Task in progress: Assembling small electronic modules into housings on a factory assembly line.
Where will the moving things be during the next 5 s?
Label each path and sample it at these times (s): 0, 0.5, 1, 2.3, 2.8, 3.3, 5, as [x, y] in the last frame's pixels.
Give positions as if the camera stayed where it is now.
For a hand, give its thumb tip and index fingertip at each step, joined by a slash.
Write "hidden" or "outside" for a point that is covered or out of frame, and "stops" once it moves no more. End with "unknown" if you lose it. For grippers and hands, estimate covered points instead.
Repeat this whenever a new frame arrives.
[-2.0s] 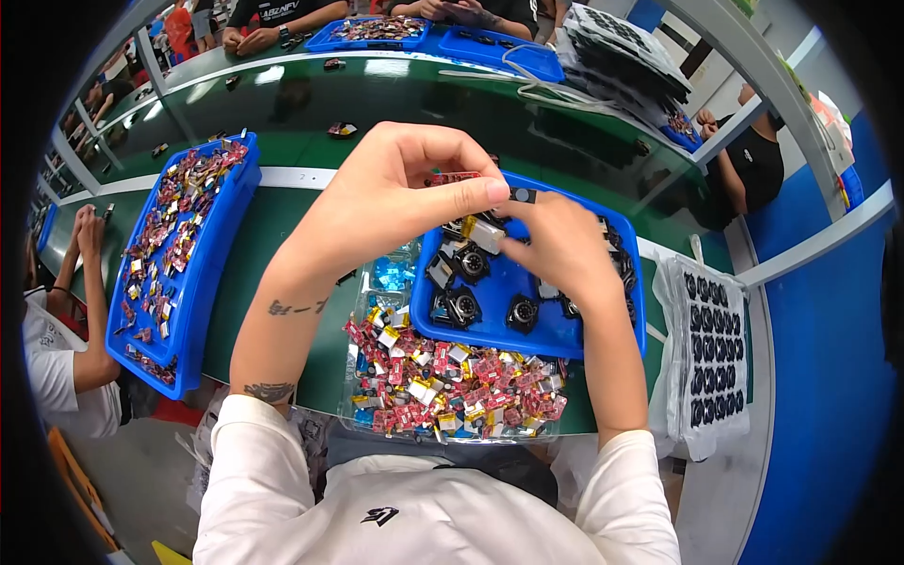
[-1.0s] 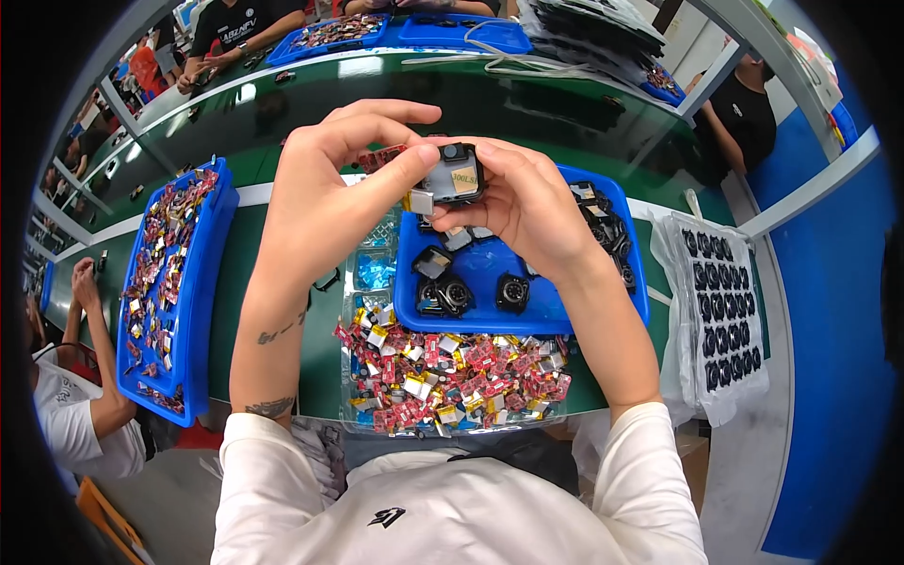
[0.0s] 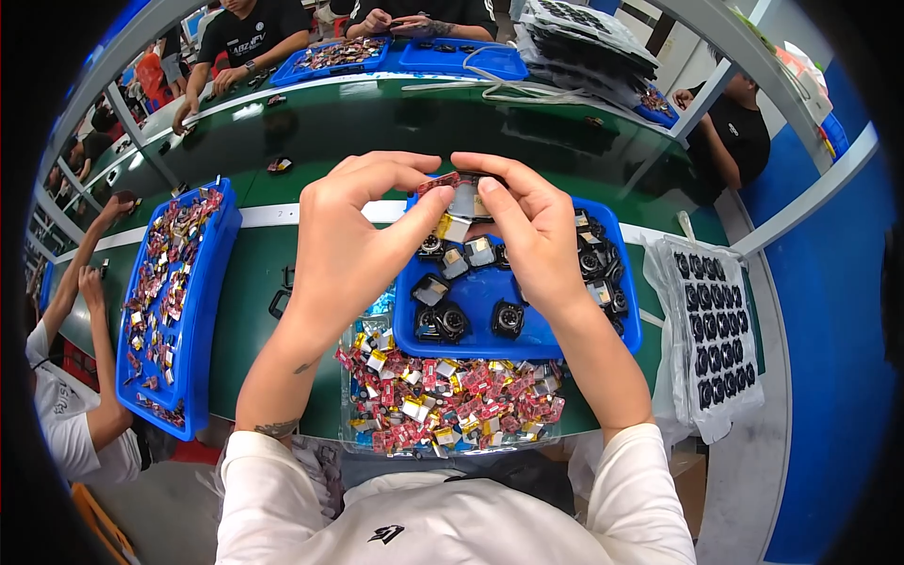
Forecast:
red circuit board with battery: [439, 184] [469, 195] [484, 178] stops
black watch housing: [472, 195] [494, 192] [490, 167] [480, 175] stops
left hand: [443, 196]/[437, 183] [462, 206]/[452, 202] [431, 173]/[411, 181] unknown
right hand: [485, 179]/[459, 160] [484, 190]/[475, 164] [505, 163]/[496, 146] unknown

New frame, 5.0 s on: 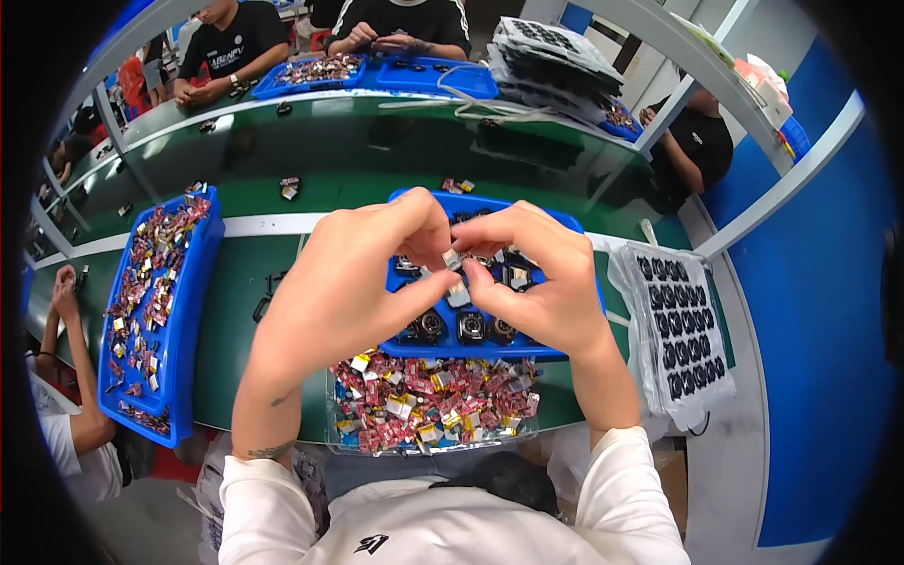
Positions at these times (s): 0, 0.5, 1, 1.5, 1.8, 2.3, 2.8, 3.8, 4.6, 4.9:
red circuit board with battery: [455, 263] [493, 221] [470, 222] [456, 235] [444, 238] [408, 210] [395, 200] [422, 224] [479, 211] [486, 214]
black watch housing: hidden hidden hidden hidden hidden hidden [462, 258] [470, 217] [495, 207] [495, 211]
left hand: [442, 282]/[439, 247] [442, 259]/[472, 242] [437, 230]/[443, 218] [467, 252]/[461, 250] [468, 249]/[462, 252] [443, 212]/[441, 215] [438, 202]/[433, 209] [445, 215]/[446, 213] [464, 224]/[454, 219] [476, 219]/[457, 215]
right hand: [483, 267]/[470, 237] [500, 231]/[494, 190] [476, 250]/[482, 233] [504, 237]/[501, 243] [497, 225]/[490, 251] [482, 247]/[485, 219] [472, 256]/[450, 234] [459, 226]/[454, 198] [490, 205]/[493, 192] [486, 219]/[493, 204]

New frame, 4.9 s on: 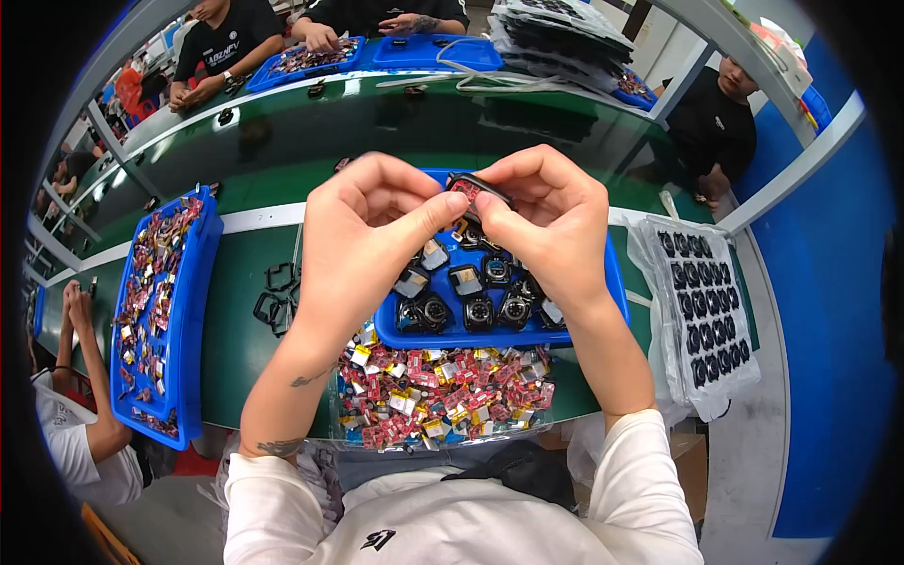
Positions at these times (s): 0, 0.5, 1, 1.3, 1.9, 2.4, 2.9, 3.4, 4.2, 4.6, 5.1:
red circuit board with battery: [468, 194] [496, 142] [516, 165] [452, 169] stops
black watch housing: [479, 189] [495, 134] [513, 164] [448, 169] stops
red circuit board with battery: hidden hidden hidden hidden [411, 318] [438, 228] [457, 178] [417, 207] [406, 216] [417, 217] [388, 196]
left hand: [463, 199]/[444, 196] [375, 146]/[374, 152] [343, 124]/[350, 129] [308, 162]/[326, 180] [355, 183]/[369, 166] [442, 240]/[428, 207] [429, 205]/[452, 176] [416, 202]/[419, 189] [441, 218]/[437, 215] [450, 215]/[449, 221] [430, 194]/[434, 195]
right hand: [476, 199]/[485, 180] [512, 136]/[516, 131] [520, 158]/[528, 157] [420, 298]/[410, 282] [429, 305]/[421, 289] [455, 200]/[459, 194] [493, 150]/[492, 141] [467, 212]/[475, 196] [484, 207]/[480, 190] [487, 205]/[496, 192] [489, 249]/[479, 227]

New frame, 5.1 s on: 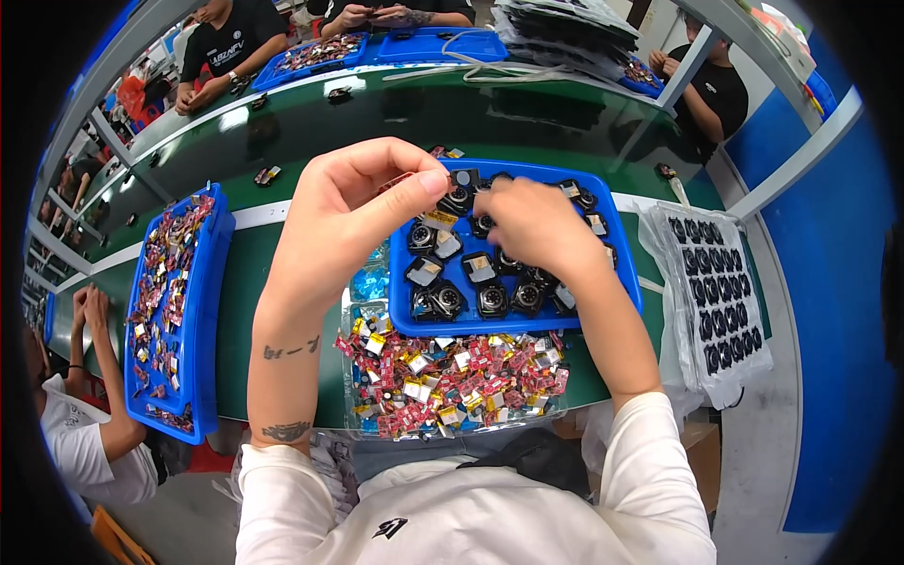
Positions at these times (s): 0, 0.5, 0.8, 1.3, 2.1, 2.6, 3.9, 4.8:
red circuit board with battery: [400, 182] [389, 179] [399, 191] [396, 195] [441, 161] [463, 164] [450, 154] [450, 154]
black watch housing: [483, 223] [454, 183] [460, 183] [455, 186] [476, 165] [479, 159] [446, 154] [446, 154]
left hand: [441, 180]/[445, 181] [429, 171]/[434, 174] [434, 177]/[432, 175] [432, 180]/[428, 179] [439, 177]/[431, 164] [455, 180]/[446, 170] [360, 124]/[343, 161] [420, 197]/[434, 164]
right hand: [501, 236]/[490, 216] [459, 199]/[451, 178] [457, 186]/[447, 159] [454, 186]/[443, 161] [488, 154]/[482, 132] [482, 164]/[477, 141] [375, 314]/[375, 293] [493, 166]/[470, 162]

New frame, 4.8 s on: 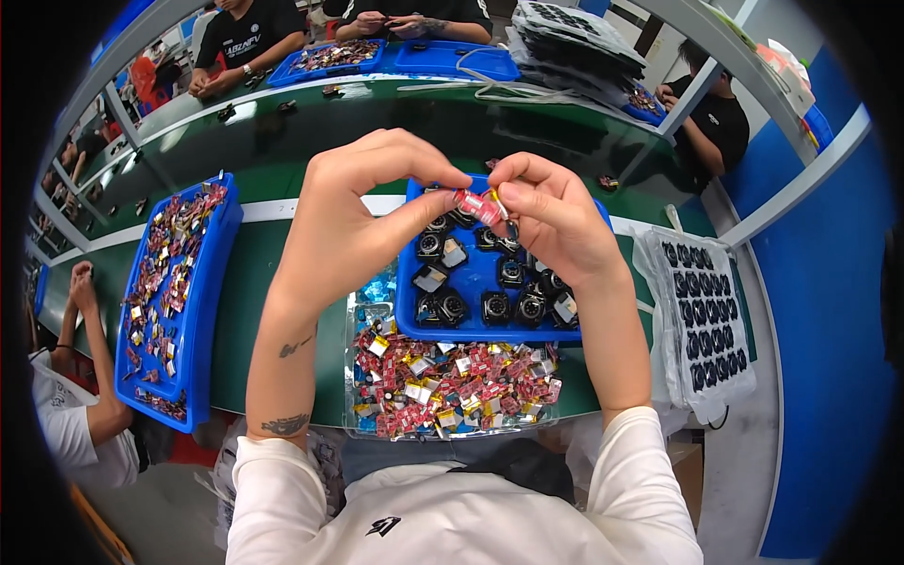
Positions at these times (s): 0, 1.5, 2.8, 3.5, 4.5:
red circuit board with battery: [477, 206] [441, 207] [436, 199] [427, 190] [435, 197]
black watch housing: hidden hidden hidden [495, 237] [486, 189]
left hand: [447, 205]/[462, 176] [476, 216]/[471, 200] [482, 201]/[478, 192] [469, 191]/[468, 188] [467, 194]/[464, 194]
right hand: [514, 183]/[492, 178] [510, 194]/[503, 193] [525, 189]/[514, 189] [501, 236]/[504, 221] [494, 187]/[487, 161]

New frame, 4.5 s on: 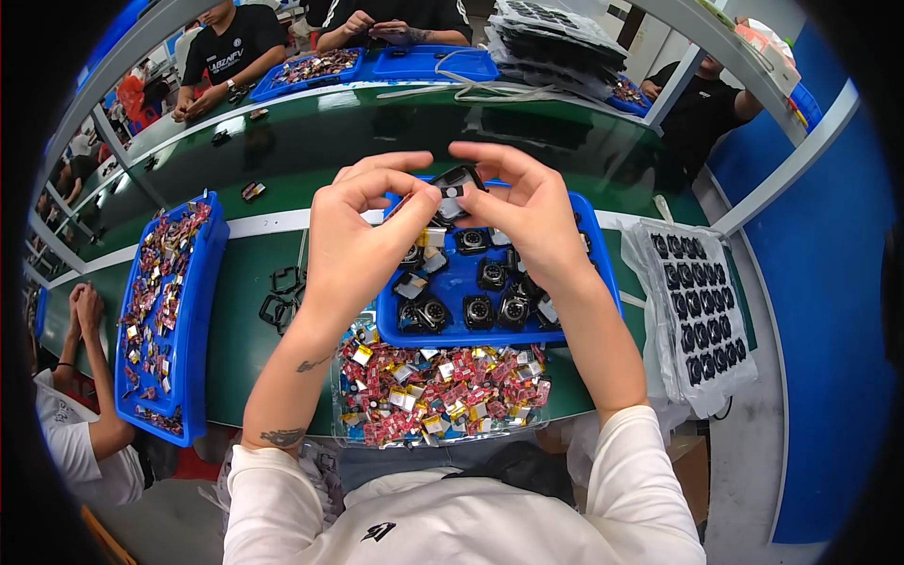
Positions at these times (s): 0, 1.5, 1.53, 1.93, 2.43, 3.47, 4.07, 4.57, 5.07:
red circuit board with battery: [403, 205] [407, 212] [408, 212] [451, 184] [460, 189] [609, 186] [576, 186] stops
black watch housing: [456, 192] [454, 206] [455, 206] [476, 181] [474, 186] [606, 183] [571, 184] stops
red circuit board with battery: hidden hidden hidden hidden hidden hidden hidden [392, 322] [467, 220]
left hand: [434, 199]/[432, 199] [433, 199]/[428, 195] [434, 200]/[429, 195] [434, 194]/[426, 188] [450, 195]/[438, 193] [366, 158]/[386, 142] [337, 194]/[339, 213] [359, 162]/[373, 165] [434, 230]/[437, 207]
right hand: [463, 189]/[456, 164] [456, 191]/[448, 174] [458, 189]/[450, 172] [483, 174]/[484, 154] [475, 196]/[490, 179] [607, 178]/[610, 179] [380, 354]/[364, 340] [386, 296]/[383, 292] [479, 180]/[469, 174]

